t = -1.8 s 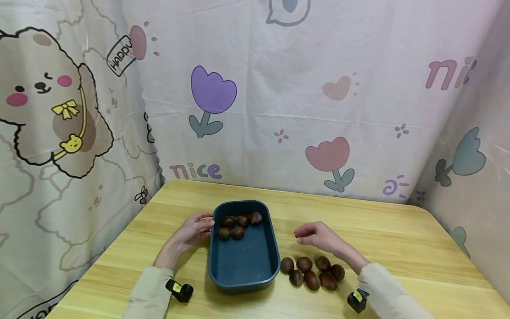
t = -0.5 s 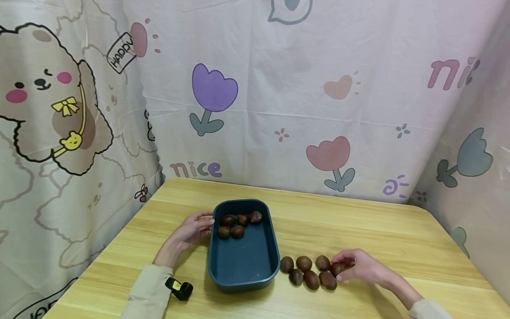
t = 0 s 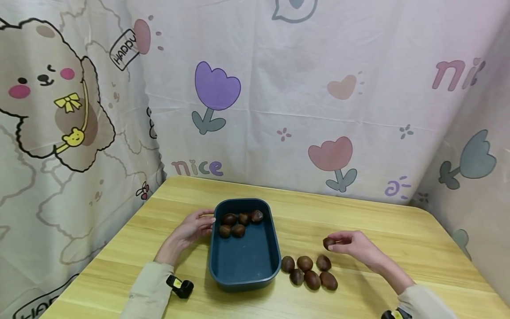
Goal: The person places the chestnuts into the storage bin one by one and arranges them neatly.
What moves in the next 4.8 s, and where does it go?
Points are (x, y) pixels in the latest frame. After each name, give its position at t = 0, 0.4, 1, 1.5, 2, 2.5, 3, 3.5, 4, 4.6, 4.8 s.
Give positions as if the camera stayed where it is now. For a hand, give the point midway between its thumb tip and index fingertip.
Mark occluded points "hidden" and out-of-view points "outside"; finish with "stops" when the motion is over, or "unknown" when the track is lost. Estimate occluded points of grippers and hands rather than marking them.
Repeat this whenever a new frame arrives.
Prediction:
brown chestnut: (328, 243) (306, 236) (284, 226) (260, 216) (249, 222) (250, 227) (254, 233) stops
right hand: (324, 246) (302, 240) (279, 229) (254, 220) (242, 225) (243, 227) (252, 216) (283, 238) (301, 264) (298, 262) (297, 261)

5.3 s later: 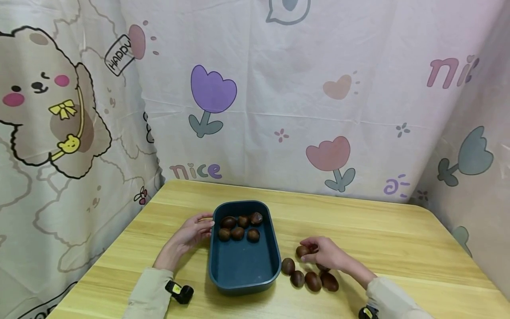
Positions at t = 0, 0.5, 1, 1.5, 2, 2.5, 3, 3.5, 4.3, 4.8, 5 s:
brown chestnut: (302, 252) (293, 233) (278, 212) (258, 195) (245, 193) (230, 203) (226, 223) (224, 234) (224, 249) stops
right hand: (296, 256) (288, 236) (272, 216) (252, 198) (239, 197) (224, 206) (219, 226) (219, 239) (219, 238) (221, 209) (227, 205)

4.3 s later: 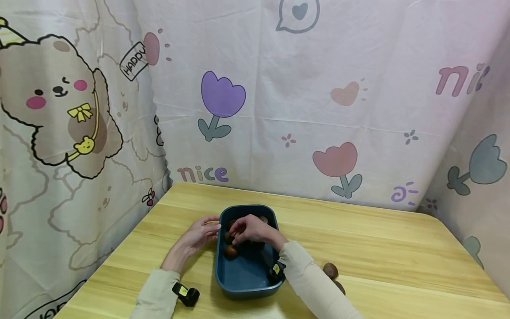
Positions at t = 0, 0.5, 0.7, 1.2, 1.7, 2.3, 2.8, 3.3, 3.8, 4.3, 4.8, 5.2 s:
brown chestnut: (331, 270) (331, 270) (331, 270) (331, 270) (331, 270) (329, 269) (329, 265) (321, 247) (307, 232) (286, 222) (258, 232) (248, 240)
right hand: (226, 240) (228, 211) (235, 208) (268, 226) (307, 253) (325, 274) (324, 272) (315, 251) (302, 235) (280, 226) (252, 237) (241, 245)

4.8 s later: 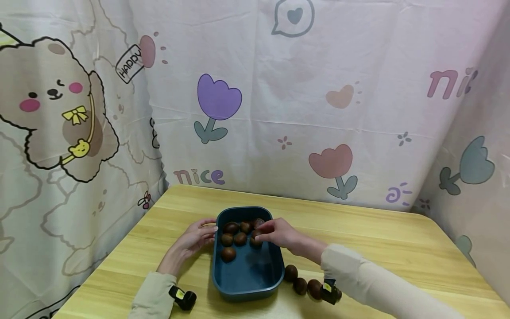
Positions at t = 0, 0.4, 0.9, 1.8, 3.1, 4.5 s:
brown chestnut: (256, 234) (245, 242) (243, 248) (244, 252) stops
brown chestnut: hidden hidden hidden hidden (333, 289) (320, 263)
right hand: (250, 238) (238, 247) (237, 252) (247, 240) (322, 284) (315, 268)

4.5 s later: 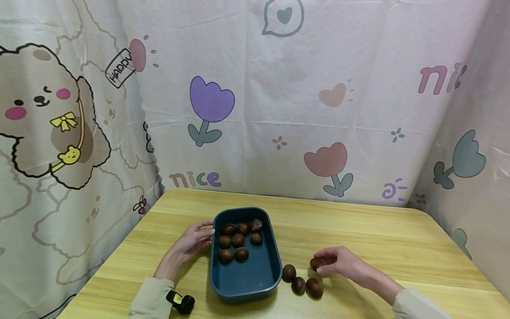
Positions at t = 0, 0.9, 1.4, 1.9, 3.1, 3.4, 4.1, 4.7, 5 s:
brown chestnut: (318, 262) (276, 238) (255, 238) hidden (256, 252) stops
right hand: (312, 268) (270, 242) (248, 241) unknown

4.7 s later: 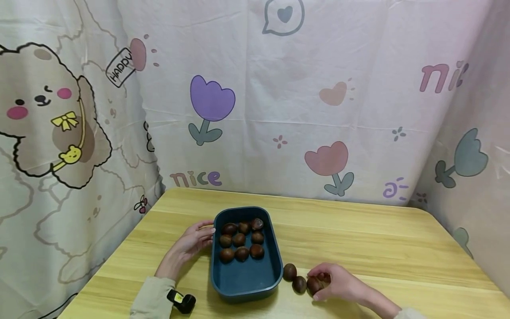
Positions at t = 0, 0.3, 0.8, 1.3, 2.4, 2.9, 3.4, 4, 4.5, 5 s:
brown chestnut: (314, 285) (314, 281) (311, 257) (294, 244) (246, 252) (229, 261) (227, 267) stops
right hand: (307, 292) (308, 289) (303, 264) (286, 249) (237, 258) (220, 267) (221, 269) (232, 259) (271, 259) (290, 282)

